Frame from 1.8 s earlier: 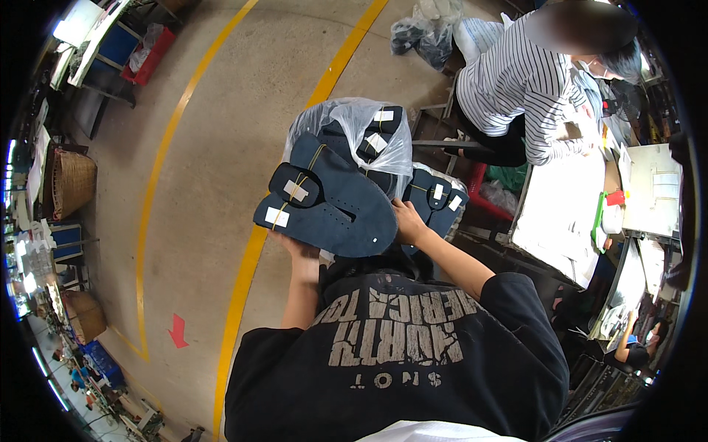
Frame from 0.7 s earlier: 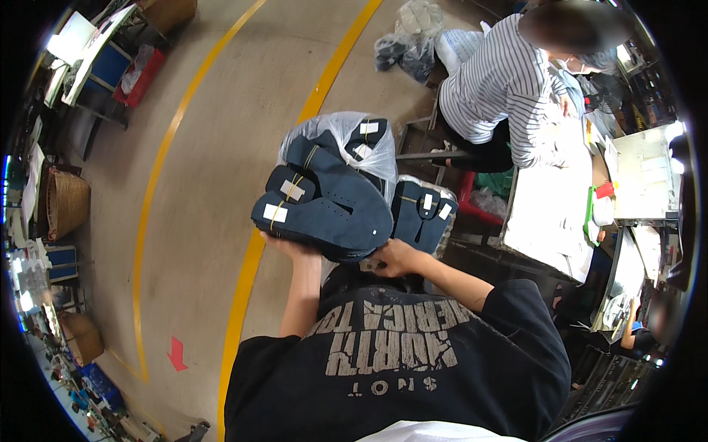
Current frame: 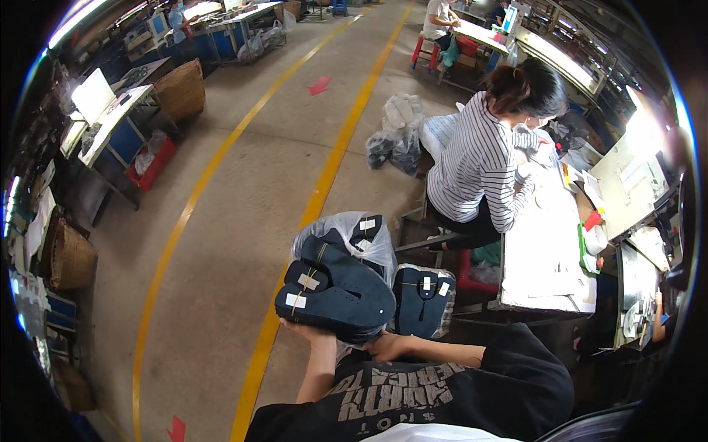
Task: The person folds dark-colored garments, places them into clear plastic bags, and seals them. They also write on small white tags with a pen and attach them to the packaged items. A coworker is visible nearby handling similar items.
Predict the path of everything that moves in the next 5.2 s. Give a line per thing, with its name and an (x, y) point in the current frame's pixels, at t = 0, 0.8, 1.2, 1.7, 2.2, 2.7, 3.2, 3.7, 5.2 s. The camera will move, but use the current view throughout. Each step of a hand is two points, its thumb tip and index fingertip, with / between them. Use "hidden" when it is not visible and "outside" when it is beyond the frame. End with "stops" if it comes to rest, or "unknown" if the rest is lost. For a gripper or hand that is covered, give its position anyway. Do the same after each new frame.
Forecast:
thick stack of navy shoe uppers: (335, 290) (329, 293) (330, 294) (357, 311) (376, 316) (371, 322) (363, 322) (374, 319) (199, 399)
clear plastic bag of shoe uppers: (352, 241) (352, 241) (352, 241) (352, 241) (348, 255) (361, 255) (353, 257) (357, 255) (342, 240)
left hand: (278, 318)/(291, 288) (274, 319)/(294, 310) (271, 314)/(291, 320) (289, 326)/(298, 326) (298, 328)/(304, 328) (299, 325)/(310, 325) (298, 320)/(309, 319) (301, 313)/(314, 311) unknown
right hand: (372, 364)/(360, 352) (372, 354)/(350, 343) (362, 347)/(351, 343) (354, 356)/(352, 353) (302, 266)/(301, 265) (305, 277)/(304, 275) (287, 280)/(289, 277) (286, 284)/(283, 278) (295, 279)/(289, 278)

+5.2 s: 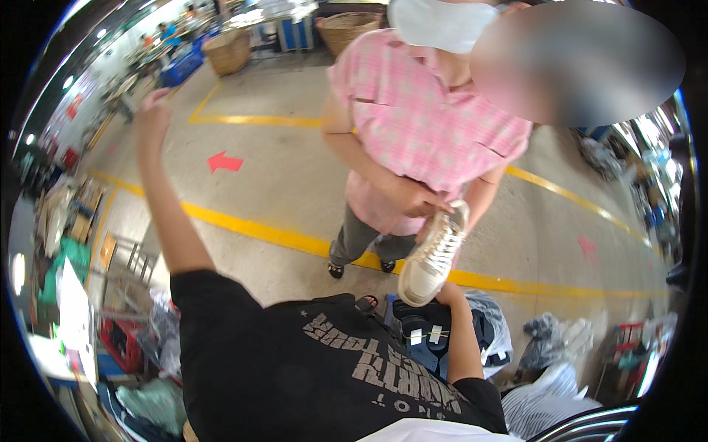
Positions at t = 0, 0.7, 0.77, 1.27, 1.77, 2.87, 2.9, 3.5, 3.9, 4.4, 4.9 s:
thick stack of navy shoe uppers: (426, 337) (426, 337) (426, 337) hidden hidden (407, 343) (406, 343) (407, 341) (412, 347) (414, 339) (411, 339)
clear plastic bag of shoe uppers: (470, 326) (477, 333) (476, 331) (494, 325) (478, 331) (462, 344) (461, 344) (464, 343) stops
left hand: (161, 109)/(165, 94) (378, 340)/(339, 340) (397, 296)/(349, 302) (578, 375)/(507, 409) (609, 402)/(569, 423) (388, 303)/(388, 313) (386, 303)/(387, 313) (393, 304)/(396, 313) stops

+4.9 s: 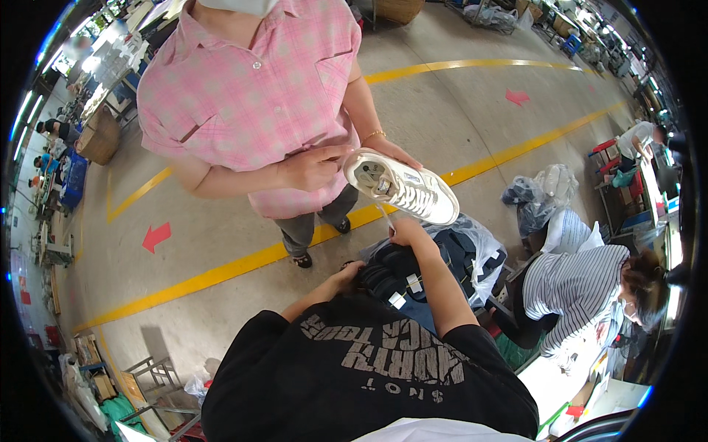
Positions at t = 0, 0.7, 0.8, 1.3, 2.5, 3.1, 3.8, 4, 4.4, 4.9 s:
thick stack of navy shoe uppers: (400, 285) (402, 284) (401, 283) (401, 283) (384, 289) (381, 295) (365, 290) stops
clear plastic bag of shoe uppers: (456, 254) (455, 251) (453, 250) (452, 250) (453, 245) (449, 233) (418, 242) (417, 244) (423, 244) (429, 243)
left hand: (365, 265)/(372, 273) (364, 264)/(370, 273) (363, 265)/(369, 272) (363, 265)/(368, 272) (371, 261)/(377, 268) (376, 257)/(383, 262) (387, 264)/(386, 262) (387, 264)/(388, 264) (393, 263)/(393, 262) (400, 261)/(404, 255)

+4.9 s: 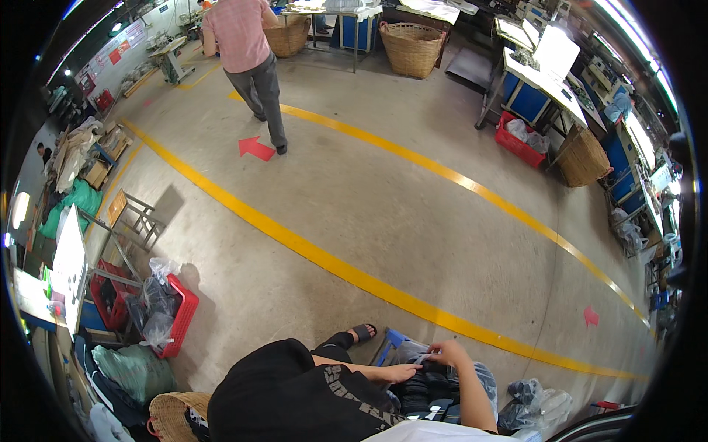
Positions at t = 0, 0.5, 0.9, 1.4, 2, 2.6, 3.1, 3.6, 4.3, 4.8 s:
thick stack of navy shoe uppers: (429, 398) (429, 398) (442, 428) (429, 436) (420, 434) (417, 433) (426, 417) (418, 417) stops
clear plastic bag of shoe uppers: (449, 381) (454, 393) (441, 398) (441, 395) (454, 401) (456, 417) (456, 425) (444, 408) (442, 406) (445, 419)
left hand: (416, 372)/(422, 370) (408, 380)/(412, 372) (389, 364)/(389, 358) (373, 348)/(384, 348) (366, 377)/(383, 380) (443, 392)/(441, 391) (421, 421)/(412, 418) (417, 429)/(417, 431) (453, 422)/(457, 419) outside
right hand: (427, 358)/(428, 351) (427, 365)/(429, 358) (383, 413)/(417, 400) (379, 404)/(428, 394) (384, 394)/(431, 390) (359, 415)/(364, 417) (406, 434)/outside (367, 411)/(363, 410) (358, 398)/(366, 408) (356, 403)/(360, 406)

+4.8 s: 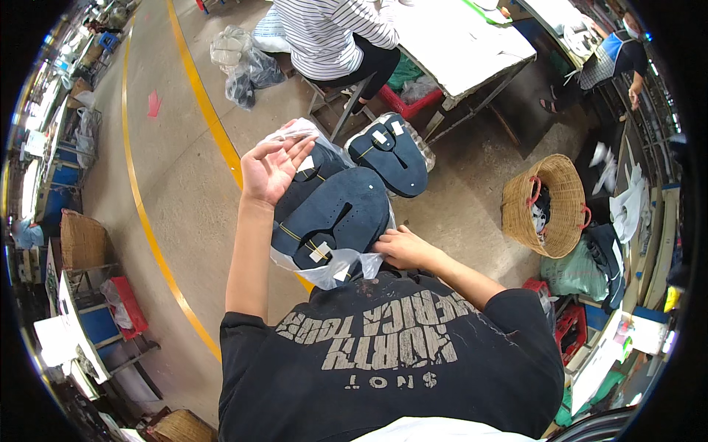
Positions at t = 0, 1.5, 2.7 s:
clear plastic bag of shoe uppers: (310, 186) (312, 205) (312, 205)
smaller stack of navy shoe uppers: (389, 154) (397, 152) (410, 163)
left hand: (276, 144)/(296, 123) (433, 150)/(430, 146) (430, 157)/(423, 159)
right hand: (385, 260)/(384, 255) (374, 145)/(346, 147) (392, 153)/(381, 142)

